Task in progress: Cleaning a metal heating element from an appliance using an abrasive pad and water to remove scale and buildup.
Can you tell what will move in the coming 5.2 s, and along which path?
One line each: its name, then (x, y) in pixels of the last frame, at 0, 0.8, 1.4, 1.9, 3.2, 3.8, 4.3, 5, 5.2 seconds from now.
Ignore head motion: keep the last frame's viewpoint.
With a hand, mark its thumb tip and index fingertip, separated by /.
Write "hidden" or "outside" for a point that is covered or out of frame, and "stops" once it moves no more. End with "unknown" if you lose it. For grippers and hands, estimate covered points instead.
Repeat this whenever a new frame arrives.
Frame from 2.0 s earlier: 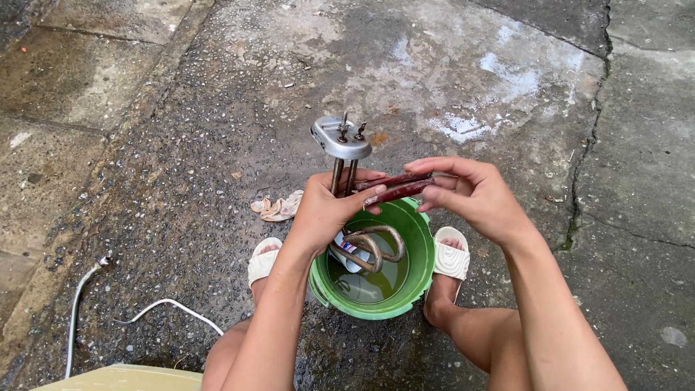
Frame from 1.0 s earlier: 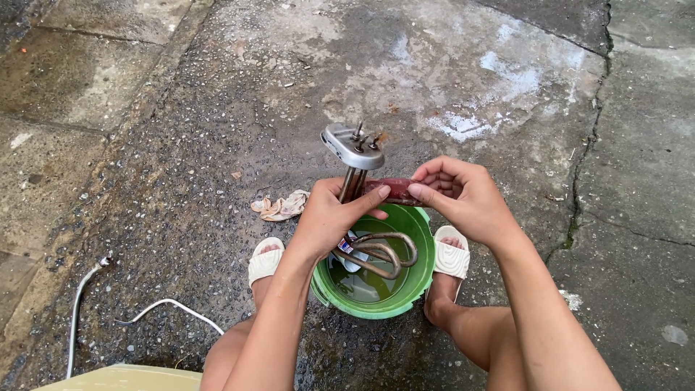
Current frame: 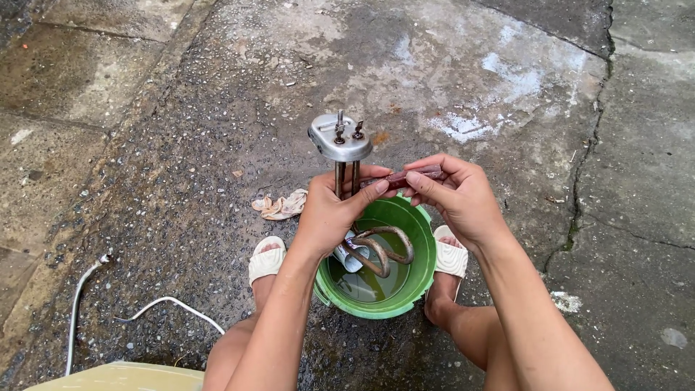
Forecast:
metal heating element: (349, 188) (334, 182) (319, 166) (315, 168) (302, 183) (303, 183) (299, 188) (302, 191) (301, 195)
folded reddish-brown abrasive pad: (402, 178) (450, 159) (399, 178) (379, 180) (364, 192) (347, 196) (346, 209) (351, 209) (355, 194)
left hand: (388, 183)/(387, 169) (325, 147)/(349, 156) (336, 149)/(314, 152) (341, 147)/(315, 122) (329, 164)/(319, 140) (323, 157)/(316, 138) (322, 166)/(326, 143) (320, 171)/(329, 145) (329, 181)/(331, 150)
right hand: (410, 175)/(407, 165) (457, 144)/(433, 137) (406, 171)/(391, 161) (385, 189)/(381, 170) (365, 203)/(356, 180) (361, 210)/(342, 191) (364, 220)/(347, 211) (368, 224)/(353, 213) (368, 211)/(353, 196)

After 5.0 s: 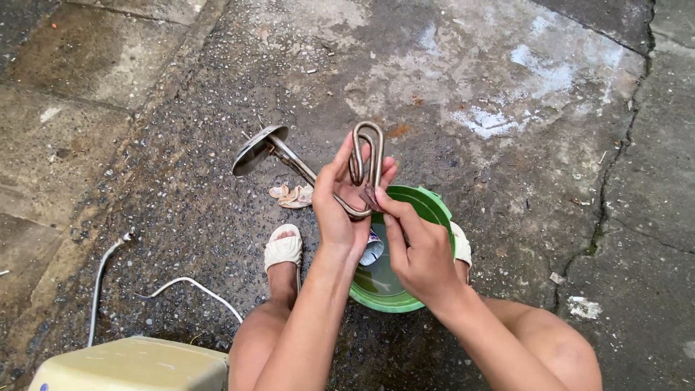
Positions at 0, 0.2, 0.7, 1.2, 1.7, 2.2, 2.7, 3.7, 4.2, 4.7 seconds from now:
metal heating element: (323, 179) (322, 183) (327, 187) (337, 188) (364, 184) (357, 183) (353, 189) (363, 196) (379, 196) (395, 189)
folded reddish-brown abrasive pad: (372, 200) (377, 184) (385, 178) (451, 152) (424, 177) (410, 167) (410, 169) (400, 155) (433, 150) (440, 149)
left hand: (342, 159)/(352, 134) (350, 170)/(354, 139) (354, 182)/(361, 147) (358, 184)/(379, 145) (358, 150)/(350, 147) (381, 160)/(347, 152) (378, 165)/(350, 162) (372, 172)/(374, 178) (381, 176)/(392, 178) (389, 175)/(383, 176)
right hand: (389, 216)/(375, 204) (389, 203)/(375, 187) (395, 194)/(380, 178) (457, 162)/(448, 132) (426, 186)/(423, 148) (417, 174)/(400, 150) (417, 171)/(400, 147) (413, 169)/(400, 144) (439, 162)/(431, 128) (442, 166)/(442, 128)

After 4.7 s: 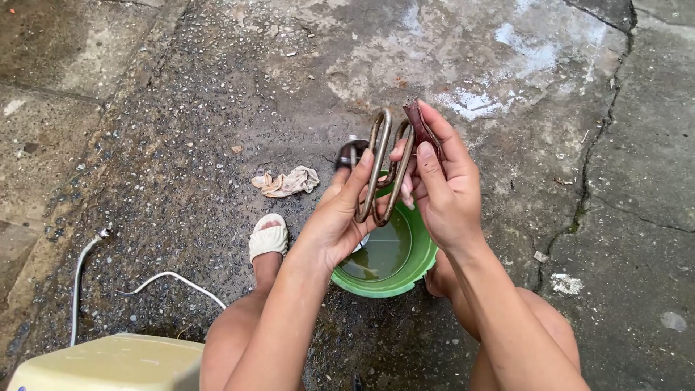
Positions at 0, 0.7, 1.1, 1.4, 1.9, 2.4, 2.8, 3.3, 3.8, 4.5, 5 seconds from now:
metal heating element: (378, 172) (368, 169) (367, 163) (370, 162) (367, 162) (369, 165) (365, 168) (370, 175) (357, 190) (329, 159) (296, 156)
folded reddish-brown abrasive pad: (421, 128) (371, 139) (354, 158) (348, 171) (353, 172) (353, 179) (383, 133) (404, 140) (418, 164) (395, 159) (372, 175)
left hand: (369, 157)/(366, 159) (353, 148)/(362, 128) (354, 154)/(355, 127) (351, 154)/(352, 127) (353, 161)/(351, 128) (354, 168)/(349, 133) (363, 168)/(359, 126) (363, 175)/(383, 164) (356, 154)/(349, 143) (349, 114)/(369, 105) (332, 111)/(346, 121)
right hand: (424, 146)/(423, 106) (391, 158)/(376, 123) (381, 186)/(360, 161) (372, 190)/(349, 166) (376, 193)/(356, 170) (376, 200)/(353, 175) (403, 152)/(383, 120) (419, 156)/(401, 124) (421, 174)/(405, 141) (402, 169)/(396, 145) (388, 198)/(373, 171)

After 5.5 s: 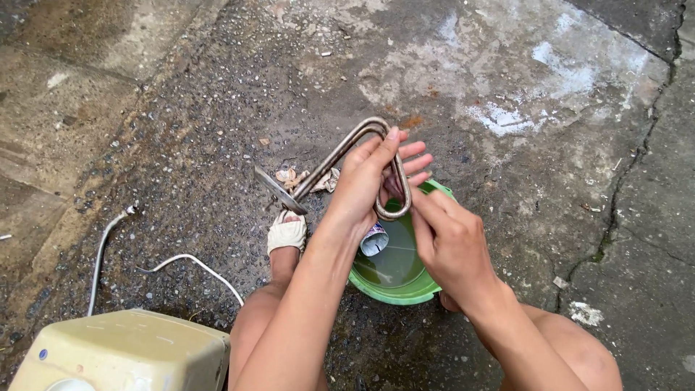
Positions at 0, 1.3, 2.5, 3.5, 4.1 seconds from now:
metal heating element: (347, 161) (361, 181) (393, 181) (371, 159) (373, 169)
folded reddish-brown abrasive pad: (395, 189) (403, 197) (421, 169) (414, 164) (459, 169)
left hand: (396, 129)/(408, 135) (383, 138)/(416, 139) (397, 131)/(447, 130) (393, 144)/(426, 152) (426, 176)/(410, 175)
right hand: (414, 208)/(399, 192) (413, 214)/(396, 191) (427, 181)/(415, 153) (425, 176)/(414, 150) (474, 166)/(452, 148)

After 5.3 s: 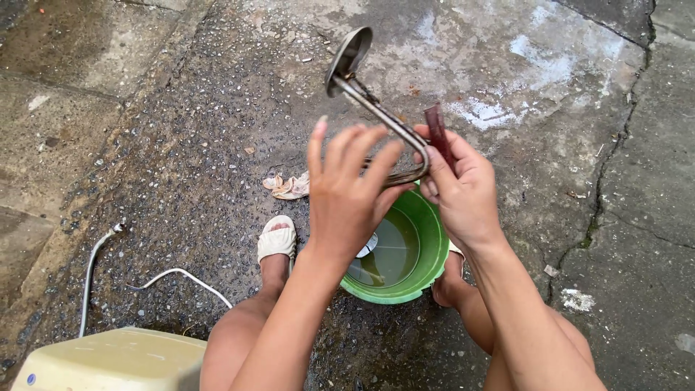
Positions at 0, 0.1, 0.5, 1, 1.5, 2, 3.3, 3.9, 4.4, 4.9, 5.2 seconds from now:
metal heating element: (386, 119) (396, 118) (374, 129) (343, 120) (343, 125) (343, 128) (329, 150) (338, 154) (343, 153) (349, 149) (363, 146)
folded reddish-brown abrasive pad: (438, 135) (456, 127) (421, 145) (403, 187) (407, 181) (405, 187) (396, 171) (404, 176) (389, 191) (418, 179) (422, 189)
left hand: (408, 184)/(400, 143) (390, 169)/(346, 119) (367, 152)/(370, 116) (360, 155)/(337, 104) (361, 160)/(336, 114) (364, 164)/(333, 119) (336, 155)/(338, 145) (327, 158)/(354, 148) (324, 160)/(359, 147) (337, 166)/(359, 140) (356, 165)/(374, 129)
right hand: (428, 150)/(418, 129) (442, 142)/(434, 124) (412, 158)/(402, 143) (404, 197)/(394, 161) (401, 182)/(397, 169) (390, 186)/(390, 182) (389, 169)/(388, 163) (393, 171)/(388, 161) (383, 195)/(376, 188) (405, 177)/(399, 173) (410, 184)/(404, 175)

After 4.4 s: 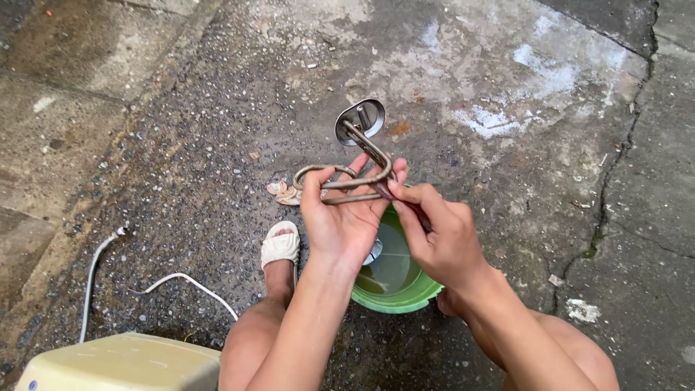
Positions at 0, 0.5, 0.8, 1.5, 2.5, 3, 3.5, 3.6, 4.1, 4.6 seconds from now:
metal heating element: (353, 161) (359, 157) (375, 154) (385, 156) (419, 158) (437, 159) (437, 160) (431, 162) (417, 198) (405, 176)
folded reddish-brown abrasive pad: (400, 200) (430, 188) (433, 199) (434, 186) (485, 154) (481, 138) (481, 135) (465, 137) (433, 186) (386, 198)
left hand: (335, 167)/(369, 155) (348, 174)/(369, 148) (369, 174)/(386, 138) (383, 179)/(408, 142) (438, 218)/(395, 132) (447, 206)/(412, 125) (406, 171)/(435, 155) (400, 167)/(430, 153) (396, 176)/(417, 188) (391, 167)/(408, 174)
right hand: (394, 203)/(387, 197) (416, 186)/(410, 182) (421, 193)/(415, 184) (426, 190)/(418, 177) (488, 159)/(467, 141) (484, 154)/(465, 140) (482, 150)/(465, 136) (465, 149)/(455, 131) (423, 192)/(422, 181) (402, 204)/(402, 206)

